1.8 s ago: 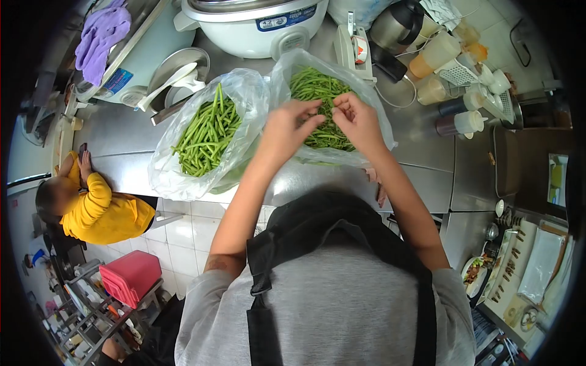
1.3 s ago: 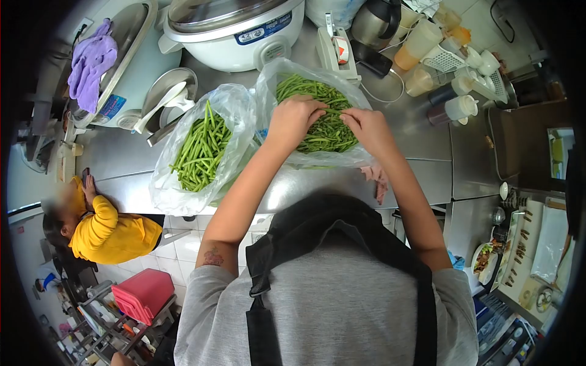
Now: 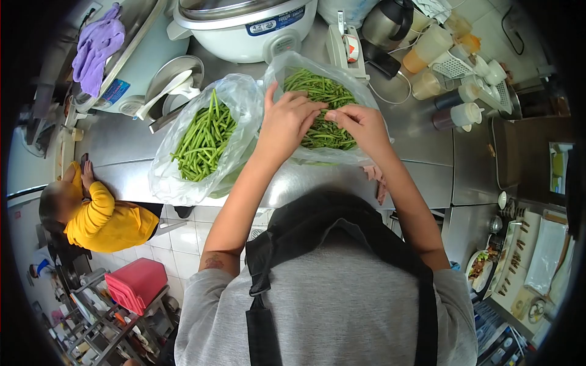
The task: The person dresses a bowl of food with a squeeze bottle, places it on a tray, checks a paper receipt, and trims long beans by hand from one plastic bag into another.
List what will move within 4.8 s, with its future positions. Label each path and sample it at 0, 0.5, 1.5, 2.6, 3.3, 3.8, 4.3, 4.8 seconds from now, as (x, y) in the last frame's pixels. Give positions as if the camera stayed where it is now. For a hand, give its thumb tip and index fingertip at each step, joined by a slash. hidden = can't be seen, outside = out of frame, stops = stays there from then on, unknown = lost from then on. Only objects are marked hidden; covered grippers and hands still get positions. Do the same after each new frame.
green long bean: (324, 112) (256, 83) hidden hidden hidden hidden hidden hidden
green long bean: hidden hidden (324, 111) (319, 109) (288, 98) hidden hidden hidden
left hand: (315, 116)/(321, 106) (255, 90)/(256, 79) (310, 115)/(313, 104) (316, 103)/(315, 97) (291, 95)/(283, 94) (196, 126)/(190, 116) (325, 116)/(328, 108) (325, 126)/(325, 117)
right hand: (330, 117)/(331, 117) (325, 127)/(320, 122) (340, 120)/(341, 113) (325, 126)/(324, 121) (316, 130)/(315, 126) (351, 104)/(350, 98) (339, 120)/(344, 119) (337, 125)/(342, 128)

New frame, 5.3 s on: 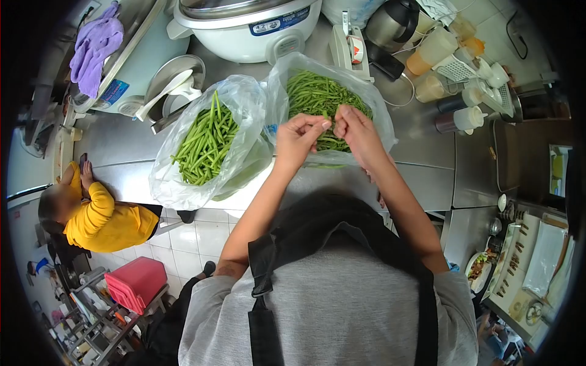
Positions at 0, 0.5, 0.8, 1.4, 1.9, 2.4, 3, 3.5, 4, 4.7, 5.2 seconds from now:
green long bean: hidden hidden (309, 108) (330, 109) (341, 88) (326, 76) hidden hidden hidden hidden hidden
handful of green long beans: hidden hidden hidden hidden hidden hidden hidden (322, 113) (325, 135) (325, 104) (330, 112)
left hand: (326, 124)/(325, 122) (196, 137)/(184, 127) (302, 124)/(304, 114) (320, 112)/(323, 105) (338, 87)/(339, 80) (323, 73)/(327, 68) (323, 88)/(331, 66) (320, 105)/(325, 100) (322, 140)/(324, 130) (327, 99)/(325, 98) (326, 118)/(329, 105)
right hand: (342, 110)/(334, 119) (306, 93)/(297, 86) (315, 109)/(313, 107) (339, 111)/(337, 112) (341, 108)/(333, 105) (331, 115)/(331, 110) (336, 117)/(339, 113) (330, 128)/(331, 128) (337, 137)/(342, 136) (350, 104)/(341, 107) (343, 113)/(342, 116)

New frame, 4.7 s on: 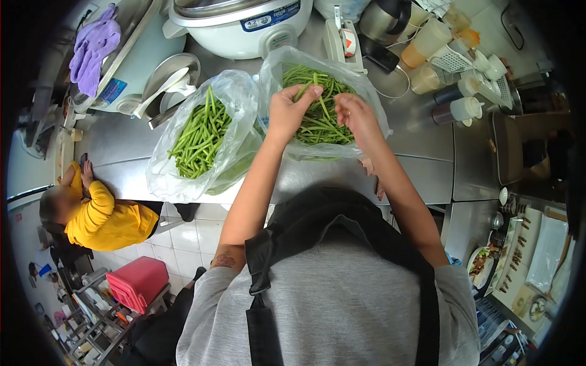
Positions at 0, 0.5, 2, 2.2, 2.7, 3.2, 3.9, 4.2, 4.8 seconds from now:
handful of green long beans: (317, 95) (322, 102) (314, 106) (309, 97) (310, 97) (306, 100) (279, 100) (281, 100) (313, 111)
left hand: (318, 90)/(317, 89) (317, 108)/(320, 95) (322, 102)/(316, 109) (318, 92)/(310, 100) (316, 101)/(323, 99) (315, 105)/(320, 104) (292, 96)/(297, 92) (293, 98)/(298, 93) (330, 111)/(332, 109)
right hand: (342, 94)/(333, 98) (334, 103)/(333, 106) (329, 112)/(324, 109) (324, 116)/(319, 119) (314, 126)/(316, 126) (321, 129)/(326, 128) (334, 103)/(331, 99) (317, 111)/(318, 106) (345, 82)/(337, 82)

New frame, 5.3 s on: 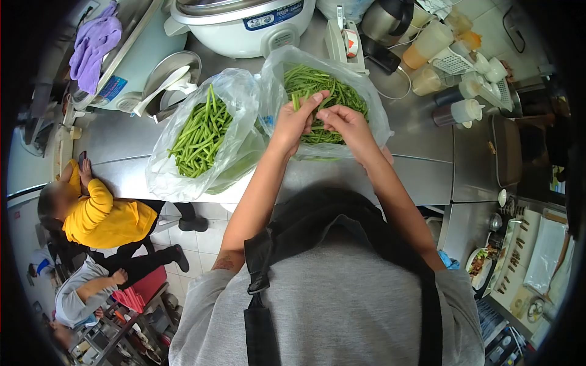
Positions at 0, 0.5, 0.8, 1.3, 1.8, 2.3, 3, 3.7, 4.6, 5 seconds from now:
handful of green long beans: (299, 102) (277, 102) (288, 96) (314, 98) (301, 100) (294, 99) (201, 131) hidden hidden hidden
handful of green long beans: hidden hidden hidden hidden hidden hidden hidden (332, 118) (311, 91) (319, 91)
left hand: (320, 97)/(326, 96) (287, 96)/(299, 99) (299, 96)/(306, 98) (320, 104)/(312, 94) (322, 95)/(325, 97) (313, 93)/(319, 90) (214, 132)/(207, 121) (322, 118)/(329, 107) (314, 89)/(310, 77) (308, 96)/(309, 85)
right hand: (325, 111)/(318, 115) (341, 100)/(339, 95) (336, 105)/(335, 99) (334, 104)/(339, 100) (333, 102)/(332, 101) (323, 103)/(315, 109) (346, 123)/(347, 119) (340, 128)/(344, 125) (321, 111)/(316, 113) (330, 92)/(327, 93)

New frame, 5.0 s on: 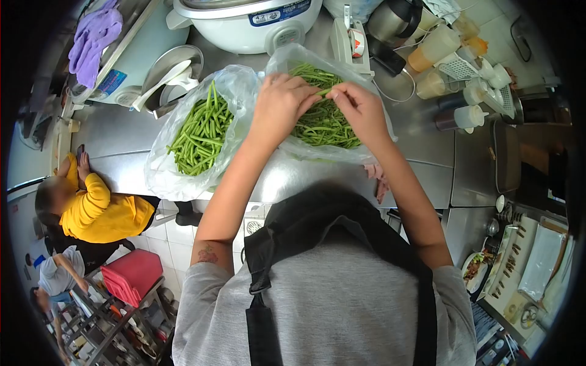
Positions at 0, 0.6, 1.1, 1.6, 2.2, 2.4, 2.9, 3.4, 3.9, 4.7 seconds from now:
handful of green long beans: (324, 92) (289, 84) (315, 104) (306, 90) (309, 100) (315, 99) (330, 95) (326, 94) (339, 102) (299, 89)
left hand: (313, 97)/(315, 86) (292, 93)/(295, 87) (324, 108)/(322, 103) (311, 89)/(304, 83) (316, 107)/(325, 104) (321, 93)/(320, 91) (322, 96)/(315, 89) (320, 98)/(316, 89) (345, 109)/(342, 101) (308, 76)/(310, 83)
right hand: (336, 94)/(332, 95) (313, 117)/(314, 113) (344, 99)/(337, 104) (325, 115)/(324, 124) (319, 130)/(321, 127) (347, 108)/(340, 102) (345, 98)/(345, 94) (350, 105)/(356, 104) (365, 94)/(369, 97) (322, 112)/(326, 112)

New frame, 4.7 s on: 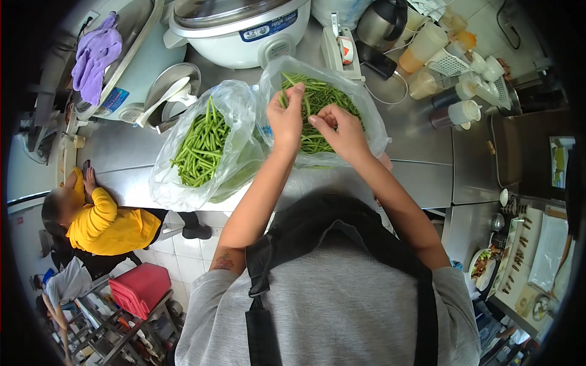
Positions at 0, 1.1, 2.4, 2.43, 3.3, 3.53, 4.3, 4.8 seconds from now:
handful of green long beans: (291, 99) (291, 83) (313, 94) (313, 93) (275, 104) (199, 123) hidden hidden
left hand: (298, 86)/(301, 92) (295, 83)/(296, 84) (321, 103)/(315, 93) (323, 103)/(317, 94) (300, 98)/(299, 98) (216, 124)/(209, 124) (271, 249)/(278, 237) (275, 252)/(280, 240)
right hand: (314, 120)/(318, 120) (328, 106)/(328, 99) (336, 100)/(339, 107) (338, 96)/(339, 105) (325, 93)/(315, 100) (318, 103)/(310, 101) (320, 115)/(322, 113) (327, 122)/(329, 119)

